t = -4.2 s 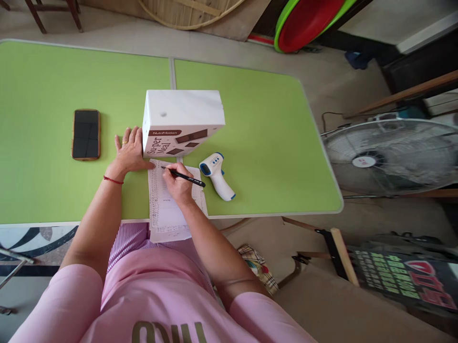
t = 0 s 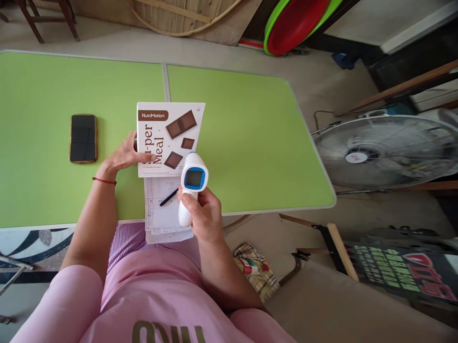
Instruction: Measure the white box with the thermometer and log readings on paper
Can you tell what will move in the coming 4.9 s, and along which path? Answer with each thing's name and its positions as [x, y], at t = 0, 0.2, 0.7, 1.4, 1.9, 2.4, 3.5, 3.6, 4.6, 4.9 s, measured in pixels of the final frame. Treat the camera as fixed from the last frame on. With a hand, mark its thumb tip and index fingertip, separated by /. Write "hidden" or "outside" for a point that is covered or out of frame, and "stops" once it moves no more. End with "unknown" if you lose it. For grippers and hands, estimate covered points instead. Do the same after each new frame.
white Super Meal box: hidden [171, 138] [173, 117] [174, 125] stops
white and blue infrared thermometer: [190, 187] [209, 166] [213, 170] [217, 175] stops
black pen: [170, 196] [170, 196] [170, 196] [174, 187] [184, 178] stops
right hand: [179, 191]/[177, 190] [196, 177]/[200, 167] [210, 178]/[214, 168] [189, 178]/[184, 180] [160, 172]/[164, 174] stops

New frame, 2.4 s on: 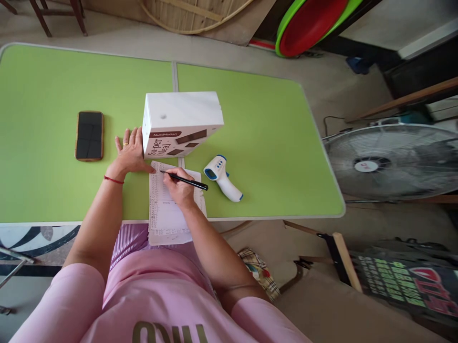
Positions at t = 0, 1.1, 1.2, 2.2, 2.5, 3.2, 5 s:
white Super Meal box: [182, 125] [182, 125] [182, 125] [182, 125] [182, 125] [182, 125] [191, 108]
black pen: [185, 180] [185, 181] [185, 181] [188, 181] [187, 180] [186, 179] [177, 211]
left hand: [154, 173]/[145, 128] [154, 171]/[144, 128] [154, 171]/[144, 128] [154, 171]/[144, 128] [154, 171]/[144, 127] [154, 171]/[144, 128] [174, 141]/[161, 117]

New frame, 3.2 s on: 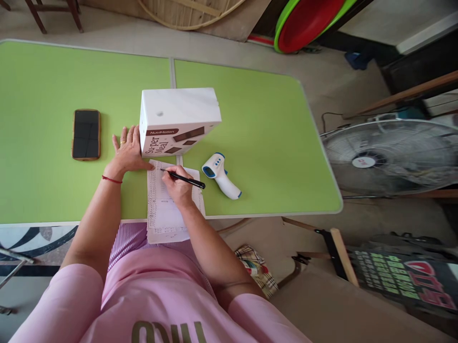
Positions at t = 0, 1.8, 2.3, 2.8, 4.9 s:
white Super Meal box: [179, 122] [188, 107] [185, 120] [183, 132] [178, 131]
white and blue infrared thermometer: [220, 174] [220, 174] [220, 174] [222, 173] [189, 185]
black pen: [184, 178] [175, 211] stops
left hand: [152, 170]/[141, 127] [172, 139]/[159, 115] unknown

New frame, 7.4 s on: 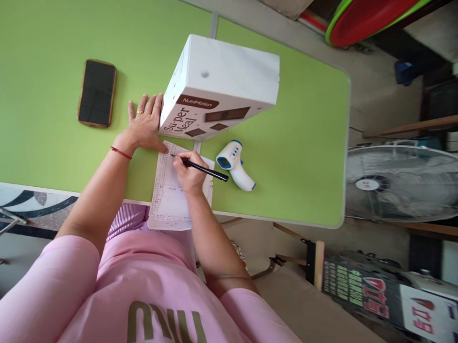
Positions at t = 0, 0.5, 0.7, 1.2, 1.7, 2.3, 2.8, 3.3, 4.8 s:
white and blue infrared thermometer: [235, 165] [235, 165] [235, 165] [235, 165] [235, 165] [235, 165] [235, 165] [235, 165] [217, 162]
black pen: [201, 168] [199, 168] [199, 168] [200, 168] [200, 168] [203, 168] [205, 169] [204, 168] [174, 167]
right hand: [175, 155]/[174, 159] [174, 156]/[174, 160] [174, 156]/[174, 161] [173, 155]/[175, 161] [174, 155]/[176, 161] [178, 155]/[178, 160] [178, 155]/[178, 160] [177, 153]/[178, 159] [200, 168]/[197, 168]

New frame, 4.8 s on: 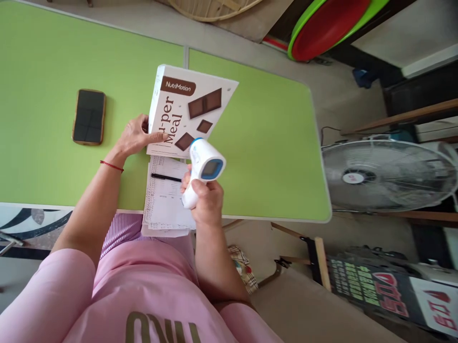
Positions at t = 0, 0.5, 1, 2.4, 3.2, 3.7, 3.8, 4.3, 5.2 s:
white and blue infrared thermometer: [202, 170] [187, 166] [188, 165] [221, 164] stops
black pen: [168, 178] [168, 178] [168, 178] [168, 178] [225, 197] [185, 188] [194, 189] [198, 169] [193, 171]
stack of paper log sheets: [169, 196] [169, 196] [169, 196] [169, 196] [172, 195] [179, 193] stops
left hand: [169, 138]/[157, 124] [168, 141]/[157, 126] [168, 141]/[158, 127] [166, 140]/[160, 109] [148, 167]/[143, 164] [155, 164]/[146, 149] [156, 165]/[146, 148] [156, 163]/[147, 152] [157, 163]/[146, 152]
right hand: [189, 177]/[187, 177] [177, 167]/[174, 170] [179, 166]/[175, 167] [215, 171]/[221, 163] [208, 178]/[206, 177] [172, 184]/[171, 176] [180, 179]/[175, 170] [173, 162]/[175, 164] [171, 164]/[174, 170]

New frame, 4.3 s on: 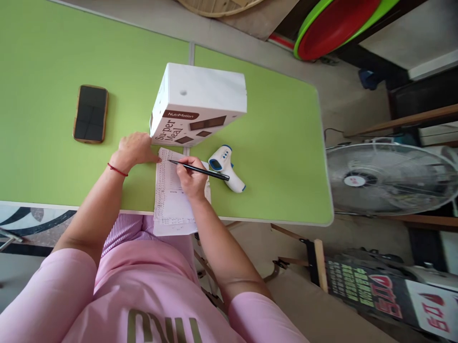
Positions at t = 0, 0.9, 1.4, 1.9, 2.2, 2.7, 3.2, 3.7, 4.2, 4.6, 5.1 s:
black pen: [200, 170] [194, 171] [196, 171] [194, 171] [196, 171] [198, 171] [197, 171] [204, 179] [192, 190] [191, 165] [191, 166]
right hand: [174, 161]/[175, 163] [172, 164]/[175, 169] [173, 164]/[176, 169] [172, 164]/[175, 169] [173, 164]/[175, 168] [176, 162]/[178, 168] [175, 163]/[178, 169] [195, 165]/[193, 155] [183, 176]/[181, 170] [170, 156]/[175, 161] [170, 157]/[175, 164]

